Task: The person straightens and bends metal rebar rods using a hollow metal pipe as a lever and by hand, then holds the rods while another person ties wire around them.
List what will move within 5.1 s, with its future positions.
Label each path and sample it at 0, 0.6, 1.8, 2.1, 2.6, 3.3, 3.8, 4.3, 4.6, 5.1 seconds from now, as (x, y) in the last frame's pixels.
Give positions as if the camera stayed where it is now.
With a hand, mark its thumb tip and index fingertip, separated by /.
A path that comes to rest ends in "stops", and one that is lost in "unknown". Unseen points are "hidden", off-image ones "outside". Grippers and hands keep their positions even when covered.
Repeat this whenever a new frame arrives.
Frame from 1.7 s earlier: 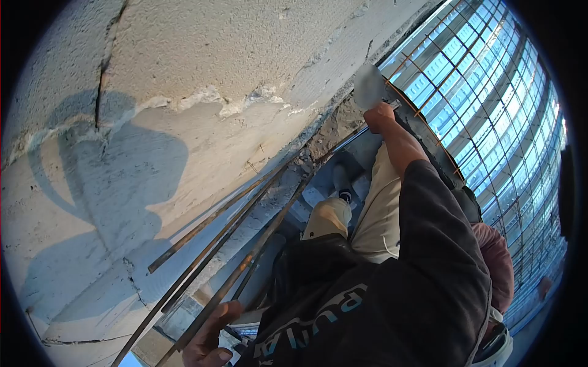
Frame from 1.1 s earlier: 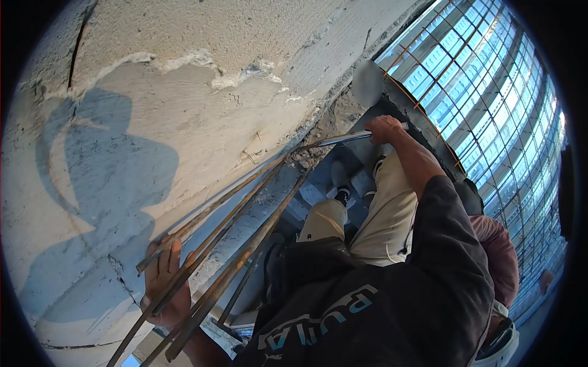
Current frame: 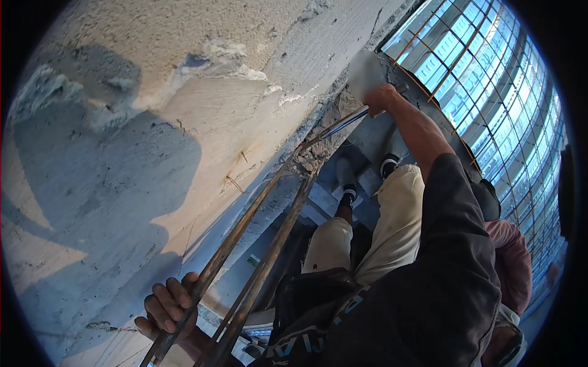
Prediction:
bunch of rusty rebar rods: (219, 261) (202, 289) (221, 274) (228, 260) (226, 263) (225, 278) (218, 285) (225, 274) (240, 266) (207, 292)
left hand: (136, 322)/(170, 329) (189, 332)/(208, 310) (186, 345)/(193, 333) (201, 320)/(210, 323) (183, 319)/(199, 325) (185, 333)/(207, 337) (193, 337)/(206, 336) (186, 351)/(201, 339) (186, 246)/(221, 302) (146, 314)/(174, 326)
right hand: (381, 115)/(378, 113) (378, 115)/(376, 110) (377, 115)/(376, 110) (376, 120)/(374, 115) (367, 115)/(364, 110) (366, 115)/(366, 114) (371, 118)/(369, 114) (370, 117)/(366, 112) (366, 114)/(363, 112) (366, 112)/(365, 112)

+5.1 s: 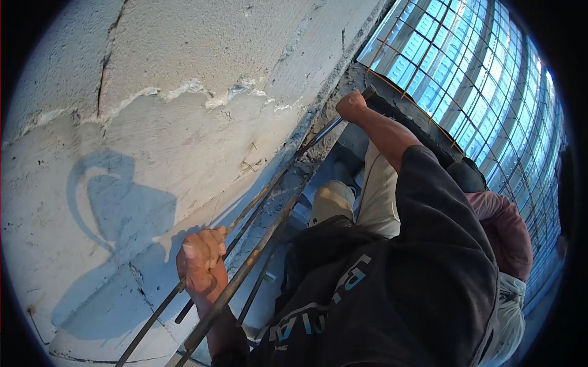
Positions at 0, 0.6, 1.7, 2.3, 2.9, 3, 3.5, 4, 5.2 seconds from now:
shiny metal pipe lever: (335, 122) (345, 134) (353, 180) (320, 171) (292, 210) (297, 209) (301, 218) (291, 241) (317, 230)
bunch of rusty rebar rods: (230, 243) (230, 262) (246, 250) (227, 277) (194, 272) (200, 265) (209, 252) (243, 260) (232, 267)
left hand: (186, 245)/(204, 264) (216, 265)/(237, 244) (206, 296)/(206, 266) (207, 327)/(214, 285) (249, 331)/(195, 284) (244, 316)/(193, 286) (232, 292)/(203, 274) (233, 301)/(231, 289) (239, 291)/(238, 287)
right hand: (347, 115)/(346, 115) (361, 126)/(359, 127) (365, 198)/(369, 194) (303, 214)/(300, 199) (268, 244)/(266, 229) (270, 240)/(269, 225) (271, 237)/(271, 223) (271, 244)/(265, 227) (303, 236)/(311, 229)

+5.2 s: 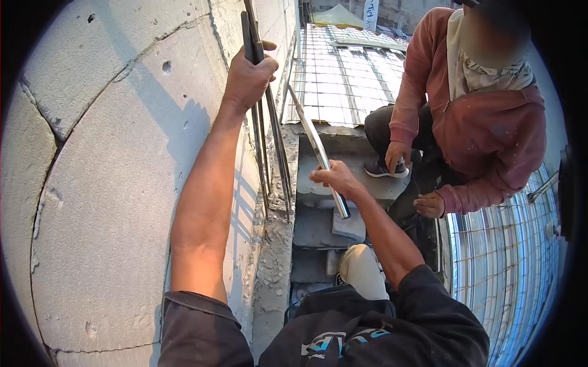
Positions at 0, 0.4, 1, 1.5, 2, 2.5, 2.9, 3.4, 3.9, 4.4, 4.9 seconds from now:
shiny metal pipe lever: (319, 151) (345, 227) (351, 264) (347, 266) (335, 166) outside outside (370, 1) (358, 4) (349, 8) (346, 15)
bunch of rusty rebar rods: (258, 83) (259, 88) (257, 85) (256, 83) (259, 84) (260, 70) (260, 71) (265, 68) (260, 65) stops
left hand: (274, 60)/(274, 49) (271, 61)/(272, 55) (275, 58)/(270, 56) (274, 59)/(271, 56) (274, 61)/(268, 58) (274, 62)/(269, 58) (272, 61)/(267, 57) (273, 66)/(273, 57) (273, 60)/(266, 57) stops
right hand: (313, 174)/(316, 177) (345, 252)/(349, 254) (356, 288)/(362, 284) (354, 290)/(360, 283) (357, 230)/(364, 216) (439, 88)/(447, 84) (450, 16)/(466, 9) (428, 56)/(454, 55) (414, 55)/(436, 64) (396, 56)/(412, 61) (383, 67)/(398, 72)

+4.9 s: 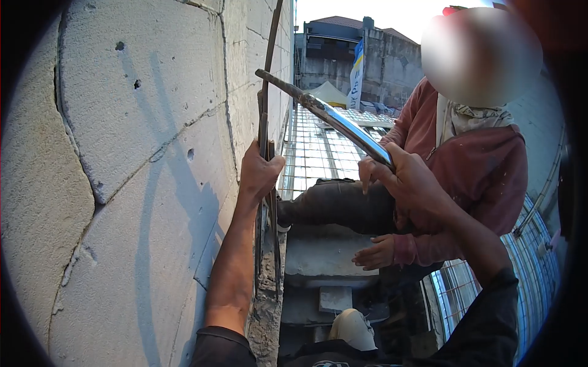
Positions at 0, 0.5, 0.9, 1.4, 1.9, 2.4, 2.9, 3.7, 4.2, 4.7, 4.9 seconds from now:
shiny metal pipe lever: (342, 124) (361, 91) (356, 155) (369, 132) (394, 85) (379, 112) (374, 67) (358, 40) (375, 66) (410, 82) (437, 101)
bunch of rusty rebar rods: (266, 165) (263, 162) (263, 162) (264, 162) (265, 161) (266, 157) (264, 162) (258, 156) (266, 157) (265, 164) (264, 162)
right hand: (369, 170)/(380, 170) (398, 137)/(402, 136) (367, 164)/(360, 181) (385, 150)/(374, 158) (420, 110)/(399, 106) (407, 134)/(379, 134) (417, 88)/(398, 78) (433, 27)/(428, 19) (455, 69)/(454, 57) (465, 123)/(469, 116) (461, 193)/(464, 198)

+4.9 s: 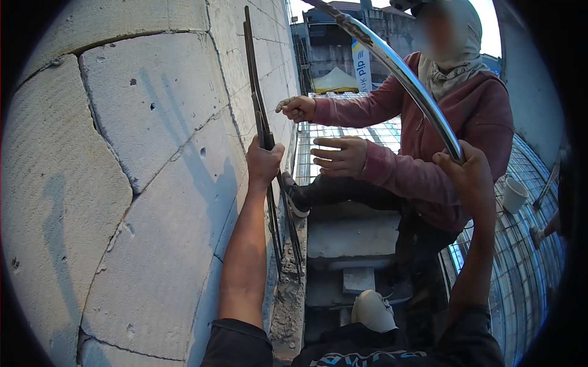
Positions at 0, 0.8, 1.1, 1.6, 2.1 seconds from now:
shiny metal pipe lever: (402, 73) (530, 267) (525, 292) (525, 290) (519, 292)
right hand: (441, 156)/(447, 161) (476, 263)/(473, 268) (492, 267)/(482, 271) (504, 266)/(495, 272) (500, 272)/(492, 275)

